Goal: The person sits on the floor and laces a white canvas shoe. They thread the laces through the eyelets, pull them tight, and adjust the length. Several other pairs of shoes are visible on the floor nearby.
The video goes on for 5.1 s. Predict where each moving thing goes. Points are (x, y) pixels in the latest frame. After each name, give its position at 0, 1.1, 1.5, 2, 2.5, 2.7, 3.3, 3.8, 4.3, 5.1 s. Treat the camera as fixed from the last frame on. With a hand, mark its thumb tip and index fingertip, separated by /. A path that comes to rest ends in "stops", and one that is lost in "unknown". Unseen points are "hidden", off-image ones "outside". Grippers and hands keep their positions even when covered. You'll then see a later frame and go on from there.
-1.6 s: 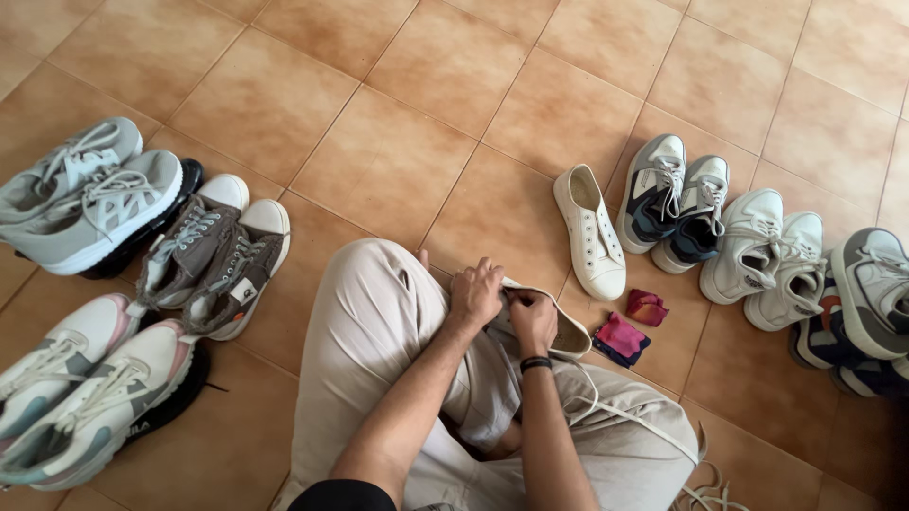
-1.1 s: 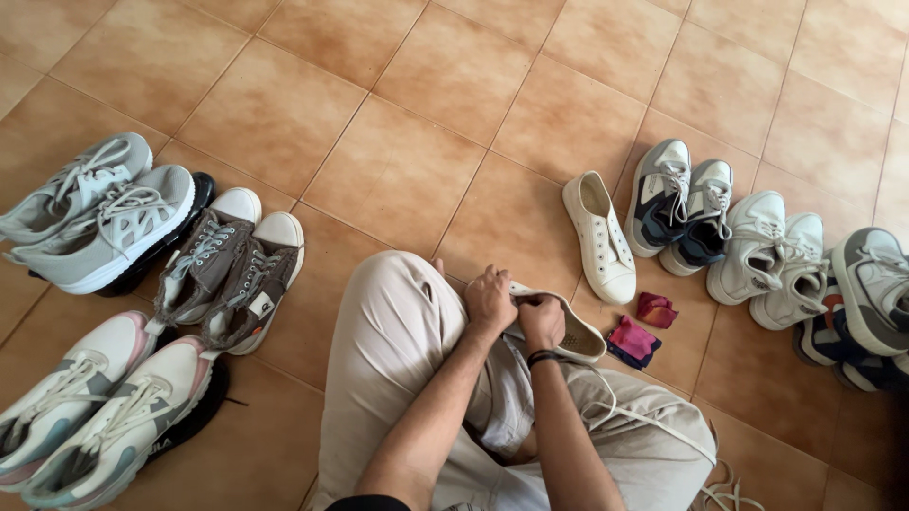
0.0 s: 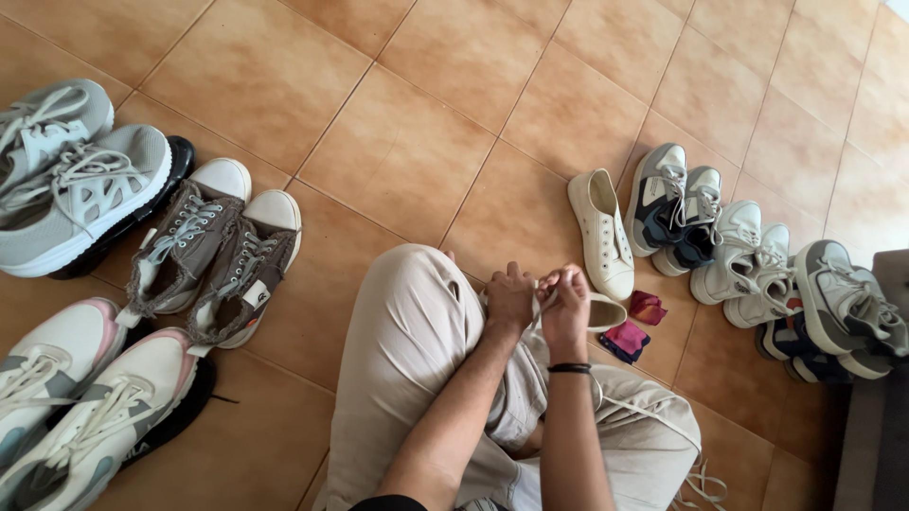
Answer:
white canvas shoe: (568, 308) (567, 299) (566, 300) (567, 301) (565, 303) (567, 304) (568, 313) (577, 327) (575, 322) (538, 267)
left hand: (526, 299)/(520, 284) (518, 298)/(516, 281) (520, 298)/(519, 283) (520, 300)/(518, 286) (518, 292)/(522, 281) (518, 290)/(518, 282) (514, 285)/(505, 278) (533, 309)/(525, 303) (518, 291)/(509, 288) (519, 300)/(507, 292)
right hand: (566, 274)/(564, 275) (541, 294)/(546, 291) (536, 295)/(535, 287) (533, 293)/(534, 289) (529, 299)/(528, 293) (531, 306)/(527, 304) (538, 308)/(530, 312) (547, 322)/(544, 324) (544, 326)/(549, 326) (524, 300)/(531, 295)

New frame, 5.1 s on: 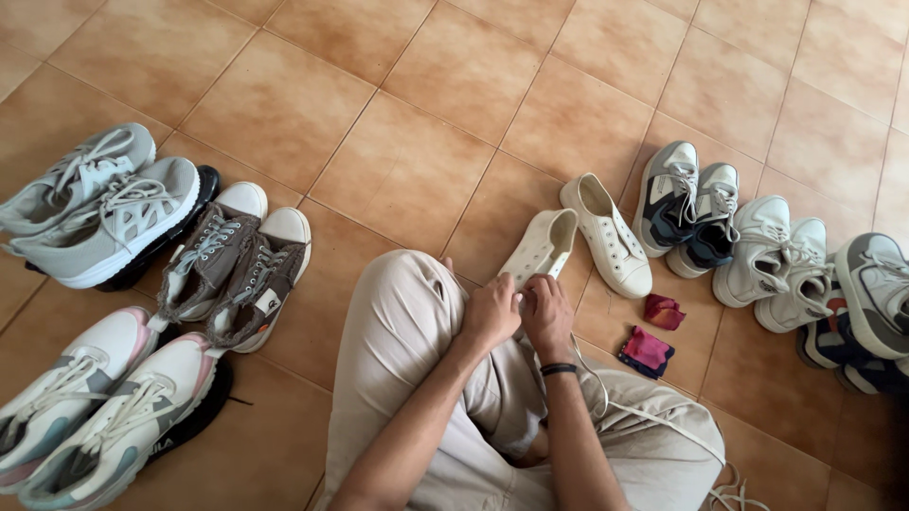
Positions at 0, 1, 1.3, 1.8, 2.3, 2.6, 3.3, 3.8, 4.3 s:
white shoelace: (606, 400) (605, 405) (600, 405) (596, 401) (596, 404) (595, 403) (591, 405) stops
left hand: (519, 295)/(508, 288) (507, 288)/(497, 279) (501, 294)/(503, 289) (504, 282)/(495, 279) (509, 299)/(500, 288) (503, 299)/(500, 299) stops
right hand: (523, 294)/(528, 288) (525, 312)/(536, 304) (525, 298)/(535, 297) (527, 302)/(535, 306) (529, 300)/(542, 306) (527, 300)/(545, 311) (525, 302)/(536, 300) stops

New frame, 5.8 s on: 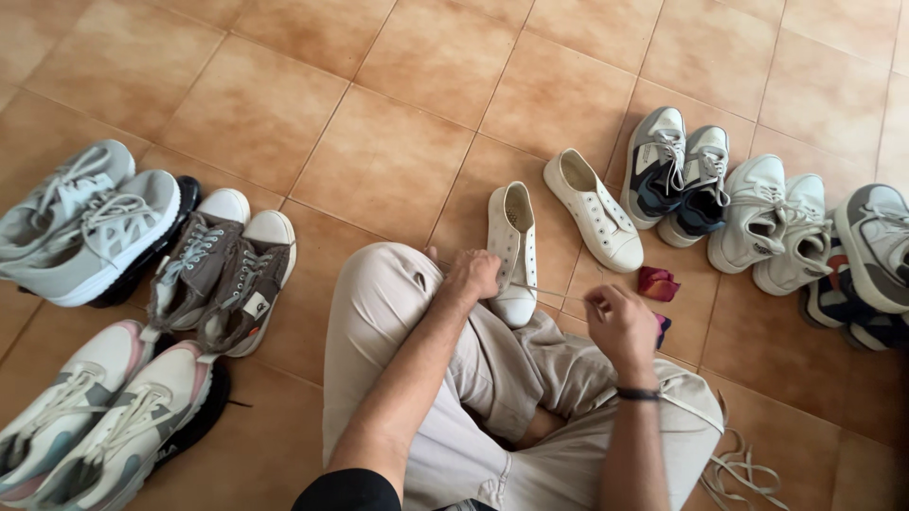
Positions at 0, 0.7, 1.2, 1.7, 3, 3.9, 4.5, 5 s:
white canvas shoe: (513, 253) (520, 249) (520, 272) stops
white shoelace: (551, 292) (596, 313) (630, 338) (698, 374) hidden (101, 146) outside (173, 173)
left hand: (488, 281)/(489, 274) (539, 291)/(540, 289) (569, 316)/(569, 316) (669, 373)/(669, 368) unknown
right hand: (587, 303)/(592, 299) (665, 338)/(668, 337) (709, 374)/(713, 374) (732, 383)/(743, 387) (613, 328)/(613, 318) (590, 326)/(594, 317) (575, 300)/(580, 292) (569, 305)/(574, 298)

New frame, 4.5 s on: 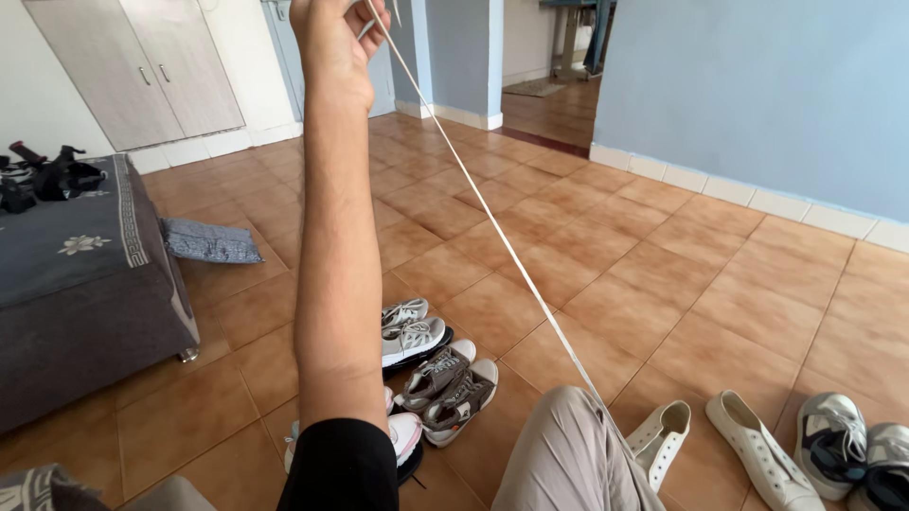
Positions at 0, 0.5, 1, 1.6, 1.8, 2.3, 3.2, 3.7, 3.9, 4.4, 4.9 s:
white canvas shoe: (653, 454) (653, 454) (653, 454) (664, 435) stops
white shoelace: (497, 227) (512, 268) (578, 405) (550, 445) (558, 446) stops
left hand: outside outside/(377, 17) (629, 241)/(629, 241) (669, 448)/(668, 446) (665, 465)/(664, 461) (659, 469)/(665, 470) (658, 473)/(669, 458) (666, 470)/(665, 460) (669, 466)/(667, 457) (673, 454)/(678, 455) (667, 462)/(674, 460)
right hand: (715, 495)/(720, 491) (708, 500)/(714, 498) (689, 509)/(696, 497) (660, 474)/(680, 468) (671, 479)/(684, 464) (668, 481)/(687, 466) (655, 499)/(678, 477) (667, 479)/(685, 469) (673, 473)/(686, 465) stops

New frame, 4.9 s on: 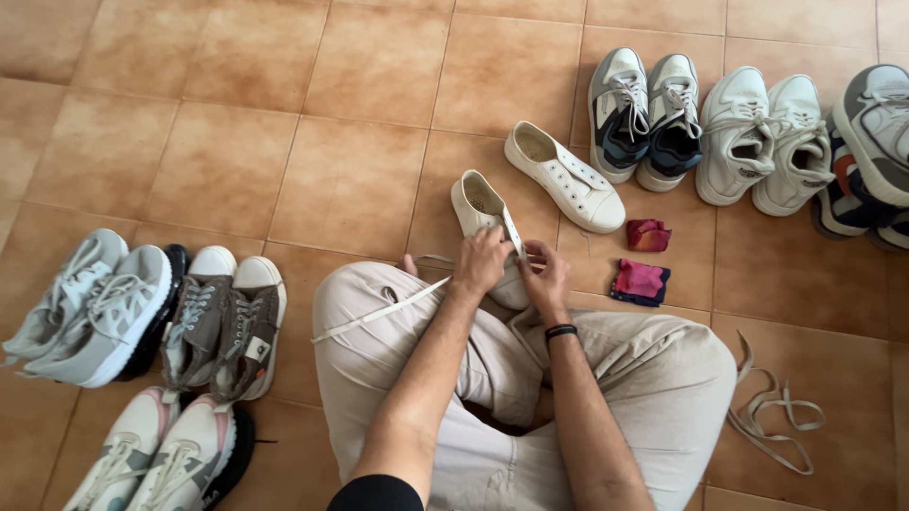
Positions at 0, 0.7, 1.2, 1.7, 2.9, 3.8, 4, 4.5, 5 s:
white canvas shoe: (490, 236) (490, 233) (489, 233) (490, 236) (492, 238) (491, 238) (485, 244) (483, 256) (484, 260)
white shoelace: (401, 304) (399, 305) (394, 305) (398, 307) (403, 314) (403, 310) (403, 306) (408, 317) (412, 319)
left hand: (504, 255)/(510, 250) (503, 251)/(510, 246) (510, 253)/(511, 247) (510, 256)/(511, 248) (514, 256)/(498, 222) (513, 253)/(507, 240) (514, 251)/(508, 244) (515, 256)/(511, 251) (512, 255)/(503, 249)

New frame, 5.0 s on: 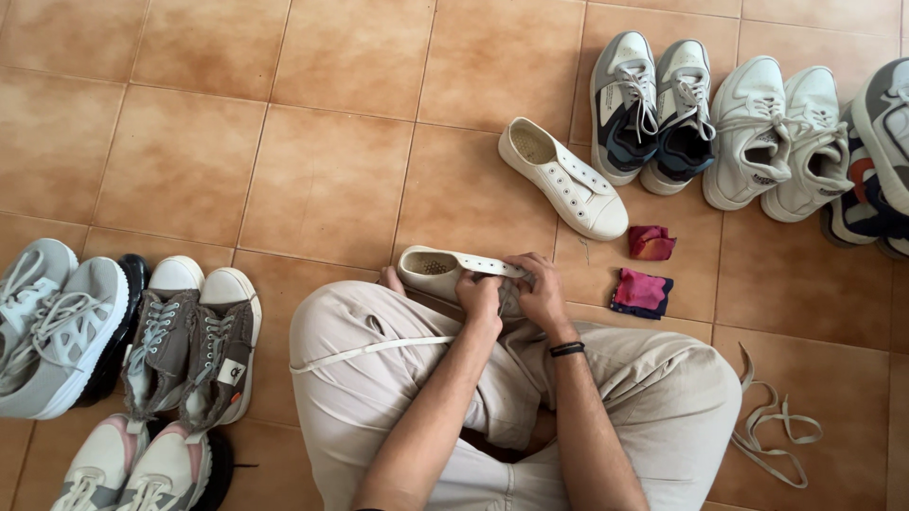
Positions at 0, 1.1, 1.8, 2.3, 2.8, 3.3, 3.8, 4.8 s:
white canvas shoe: (470, 275) (464, 274) (463, 272) (466, 274) (474, 284) (487, 321) (500, 355) (576, 329)
white shoelace: (392, 343) (383, 347) (383, 343) (387, 345) (389, 344) (385, 347) (375, 392) (441, 404)
left hand: (500, 272)/(491, 264) (467, 284)/(480, 295) (491, 287)/(492, 300) (495, 294)/(504, 305) (506, 308)/(509, 309) (517, 352)/(519, 349) (517, 420)/(516, 411) (435, 373)/(442, 366)
right hand: (521, 284)/(507, 261) (515, 295)/(501, 270) (513, 286)/(516, 266) (520, 281)/(521, 272) (526, 307)/(534, 293) (532, 378)/(541, 337) (555, 415)/(561, 370) (621, 372)/(627, 356)

